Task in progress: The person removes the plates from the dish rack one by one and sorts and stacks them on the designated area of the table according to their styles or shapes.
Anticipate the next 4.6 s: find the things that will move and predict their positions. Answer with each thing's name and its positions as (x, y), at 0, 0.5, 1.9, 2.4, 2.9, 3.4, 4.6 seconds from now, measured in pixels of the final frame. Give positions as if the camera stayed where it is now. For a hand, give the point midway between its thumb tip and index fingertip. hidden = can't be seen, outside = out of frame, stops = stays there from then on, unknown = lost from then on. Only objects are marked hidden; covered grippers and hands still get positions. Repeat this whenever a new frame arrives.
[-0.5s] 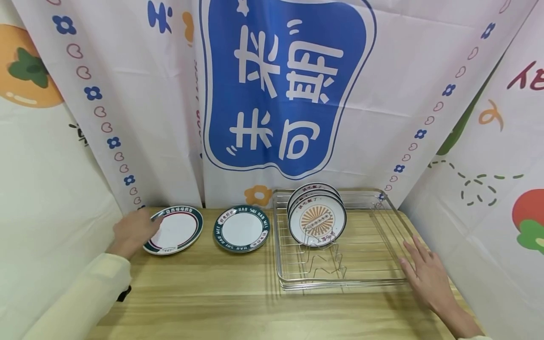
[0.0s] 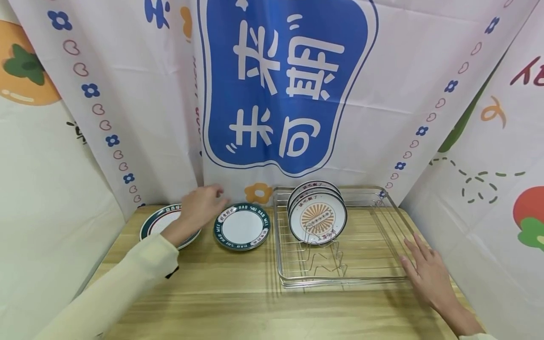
white plate with orange sunburst: (318, 218) (318, 218) (320, 221) (321, 219) (319, 207) (297, 193) (207, 247)
left hand: (218, 197) (273, 196) (299, 215) (299, 214) (295, 205) (273, 191) (180, 247)

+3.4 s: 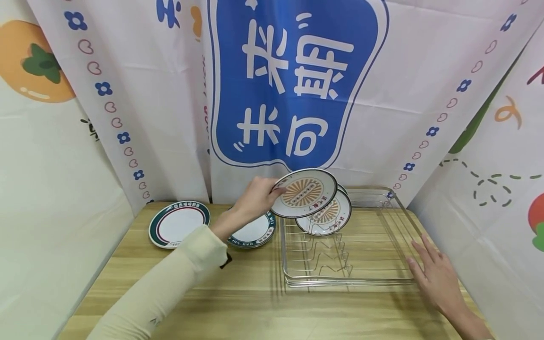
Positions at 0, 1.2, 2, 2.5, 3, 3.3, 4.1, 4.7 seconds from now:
white plate with orange sunburst: (303, 193) (214, 245) (201, 276) (202, 278) (207, 281) (210, 283) (213, 285) (223, 284)
left hand: (280, 190) (188, 243) (178, 270) (178, 273) (180, 280) (179, 288) (176, 289) (182, 257)

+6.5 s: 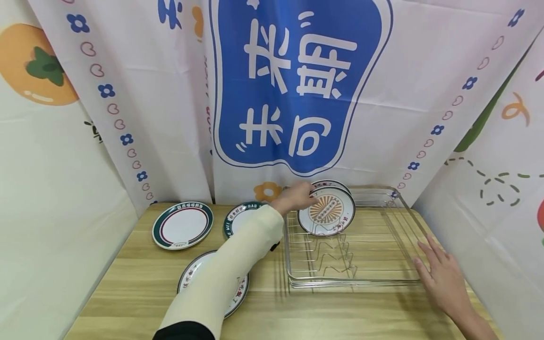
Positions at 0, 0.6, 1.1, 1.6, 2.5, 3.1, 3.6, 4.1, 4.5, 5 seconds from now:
white plate with orange sunburst: (326, 211) (327, 211) (326, 209) (321, 199) (291, 199) (234, 222) (206, 259) (200, 273) (204, 278) (204, 283)
left hand: (308, 201) (311, 204) (308, 202) (303, 196) (270, 195) (209, 225) (182, 254) (177, 264) (181, 270) (175, 279)

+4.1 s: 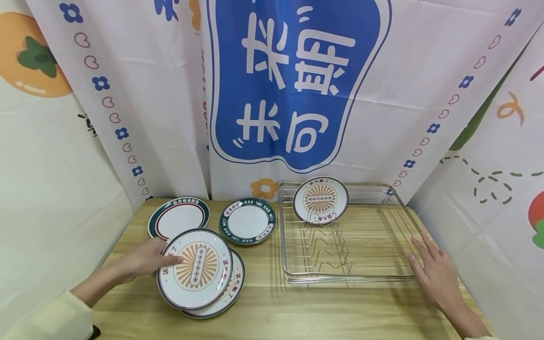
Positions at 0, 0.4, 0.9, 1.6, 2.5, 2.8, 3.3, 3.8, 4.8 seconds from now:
white plate with orange sunburst: (196, 268) (202, 271) (202, 278) (212, 277) (217, 277) stops
left hand: (173, 260) (177, 266) (171, 275) (176, 282) (191, 250) (218, 221) (259, 191) (288, 185) (301, 193)

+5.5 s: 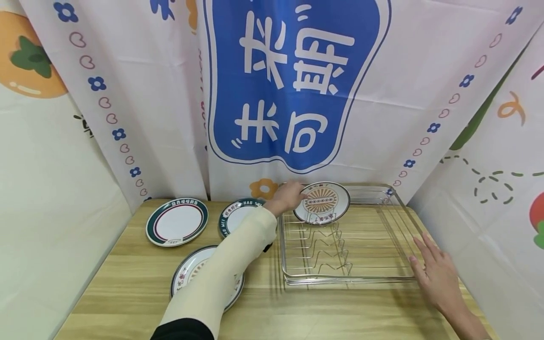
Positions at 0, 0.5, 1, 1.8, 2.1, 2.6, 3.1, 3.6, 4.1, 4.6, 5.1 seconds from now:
white plate with orange sunburst: (321, 202) (317, 194) (302, 182) (261, 185) (240, 195) (213, 229) (194, 256) (193, 270) (199, 274) (201, 278) (206, 279)
left hand: (299, 197) (293, 193) (278, 180) (236, 182) (213, 194) (182, 229) (163, 254) (165, 265) (170, 269) (168, 278) (172, 284)

